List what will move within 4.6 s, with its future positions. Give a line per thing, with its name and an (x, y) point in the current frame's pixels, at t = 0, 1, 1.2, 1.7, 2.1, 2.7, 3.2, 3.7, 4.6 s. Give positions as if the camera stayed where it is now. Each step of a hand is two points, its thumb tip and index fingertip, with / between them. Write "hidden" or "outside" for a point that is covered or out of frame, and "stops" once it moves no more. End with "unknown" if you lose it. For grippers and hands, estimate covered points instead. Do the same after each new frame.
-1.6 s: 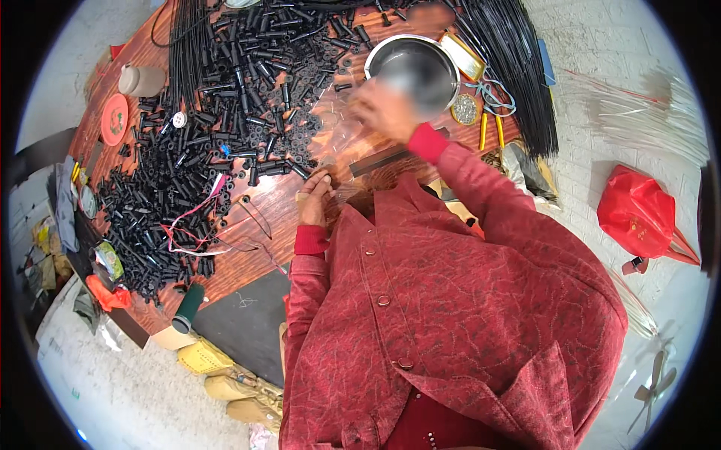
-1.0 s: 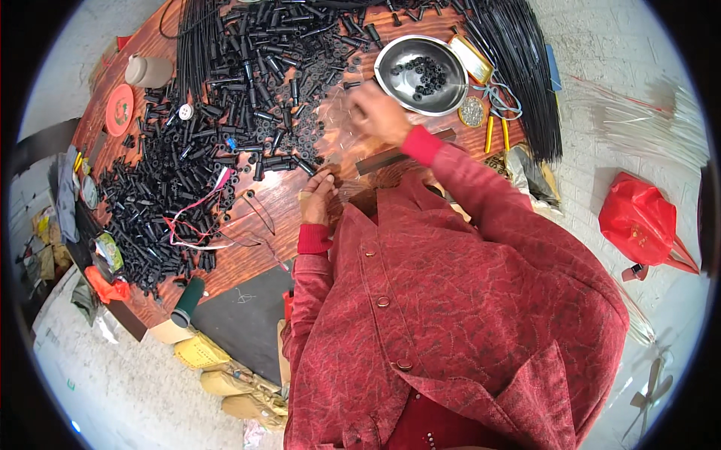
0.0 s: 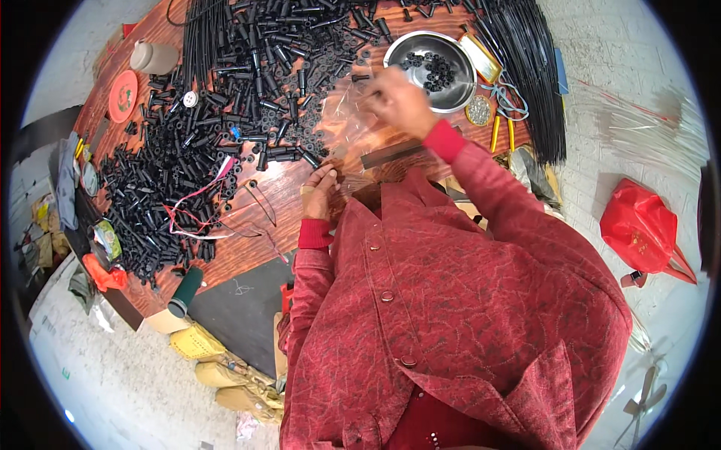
left hand: (332, 172)/(331, 164) (314, 172)/(308, 160) (315, 172)/(308, 161) (319, 172)/(310, 161) (319, 172)/(310, 162) (319, 171)/(310, 161) (317, 175)/(307, 164) (316, 168)/(303, 157) (311, 167)/(297, 156)
right hand: (372, 99)/(373, 88) (343, 139)/(339, 131) (393, 95)/(394, 86) (321, 144)/(314, 133) (323, 142)/(316, 139) (373, 116)/(371, 100) (329, 154)/(318, 147) (411, 85)/(416, 68) (406, 82)/(409, 68)

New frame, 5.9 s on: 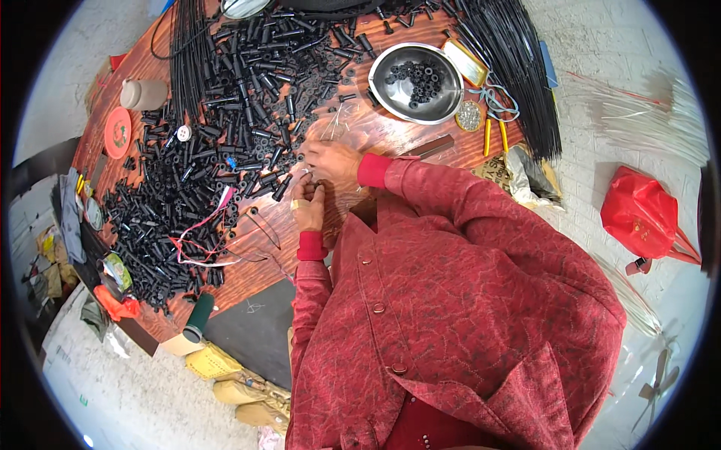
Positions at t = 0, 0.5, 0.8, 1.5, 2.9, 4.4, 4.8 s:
right hand: (315, 169)/(307, 160) (343, 119)/(338, 110) (316, 129)/(314, 118) (369, 99)/(367, 84) (350, 99)/(352, 87) (342, 84)/(346, 66) (339, 89)/(343, 72)

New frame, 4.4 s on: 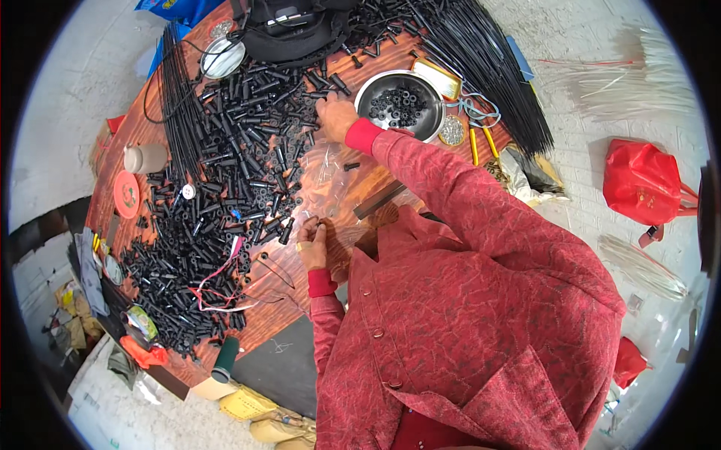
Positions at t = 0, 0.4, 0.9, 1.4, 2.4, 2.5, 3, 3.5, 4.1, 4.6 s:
left hand: (322, 226)/(316, 219) (321, 224)/(315, 218) (319, 221)/(312, 216) (321, 223)/(313, 217) (305, 225)/(288, 218) (306, 224)/(289, 215) (307, 224)/(285, 216) stops
right hand: (326, 124)/(326, 107) (325, 129)/(325, 112) (363, 116)/(362, 108) (302, 193)/(297, 190) (304, 204)/(293, 198) (307, 199)/(296, 192) (368, 133)/(361, 119) (303, 203)/(292, 197) (331, 170)/(320, 158) (306, 205)/(298, 203)

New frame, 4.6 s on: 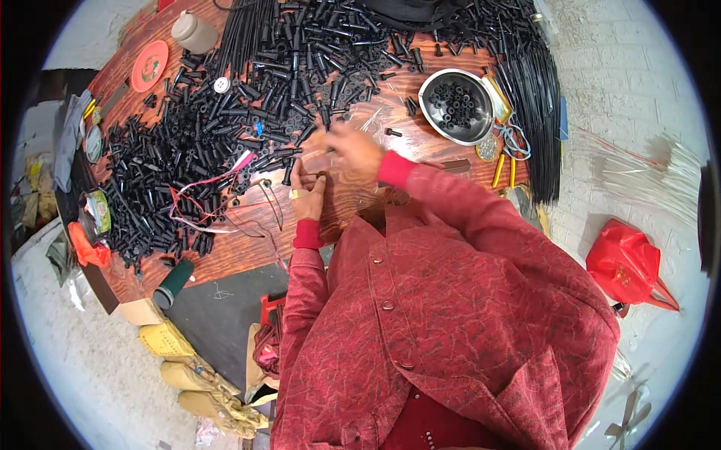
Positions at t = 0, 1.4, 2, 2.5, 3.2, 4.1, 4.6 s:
left hand: (322, 177)/(297, 158) (319, 181)/(312, 171) (320, 180)/(314, 170) (320, 181)/(313, 172) (321, 182)/(314, 174) (318, 170)/(312, 163) (319, 173)/(314, 166)
right hand: (333, 152)/(325, 146) (413, 101)/(416, 91) (359, 116)/(359, 101) (415, 102)/(420, 89) (336, 118)/(337, 114) (363, 95)/(364, 88) (353, 105)/(350, 92)

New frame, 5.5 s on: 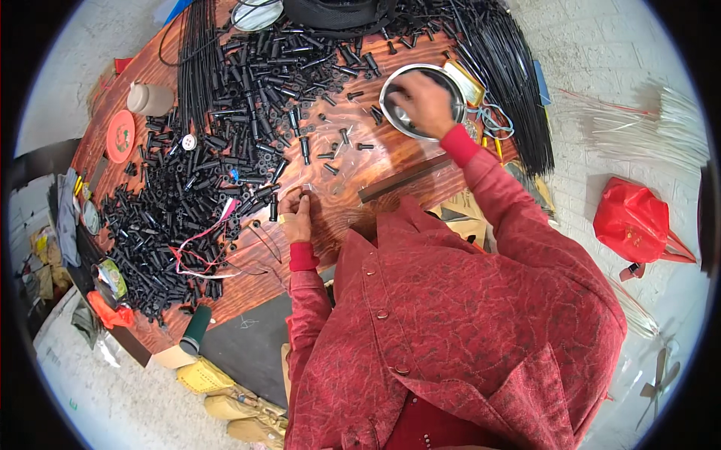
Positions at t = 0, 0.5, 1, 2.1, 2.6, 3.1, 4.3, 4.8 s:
black plastic tube: (305, 150) (305, 150) (305, 150) (305, 150) (305, 150) (305, 150) (295, 160) (296, 160)
left hand: (304, 196)/(299, 190) (313, 197)/(308, 192) (310, 198)/(305, 193) (316, 188)/(313, 178) (320, 187)/(312, 178) (343, 178)/(333, 167) (312, 183)/(315, 177) (327, 165)/(330, 155)
right hand: (394, 95)/(394, 83) (323, 127)/(310, 121) (320, 133)/(312, 122) (349, 162)/(335, 146) (335, 163)/(329, 149) (364, 146)/(361, 146) (333, 100)/(330, 80) (335, 100)/(335, 80)

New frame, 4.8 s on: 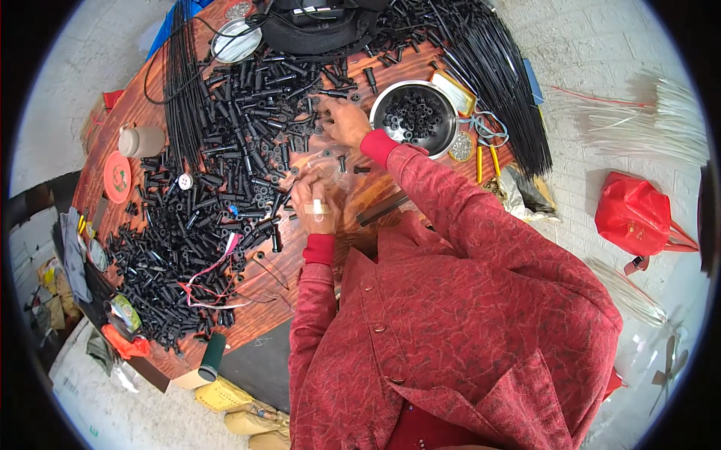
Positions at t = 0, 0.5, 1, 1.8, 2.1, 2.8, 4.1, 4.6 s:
left hand: (323, 192)/(325, 183) (320, 190)/(319, 183) (327, 186)/(330, 182) (321, 148)/(314, 142) (319, 156)/(313, 148) (320, 184)/(312, 179) (325, 187)/(320, 179) (327, 201)/(322, 193)
right hand: (324, 125)/(322, 104) (353, 128)/(353, 118) (360, 97)/(358, 93) (323, 114)/(322, 104) (335, 109)/(339, 99) (314, 100)/(315, 92) (315, 146)/(311, 142) (346, 131)/(345, 123)

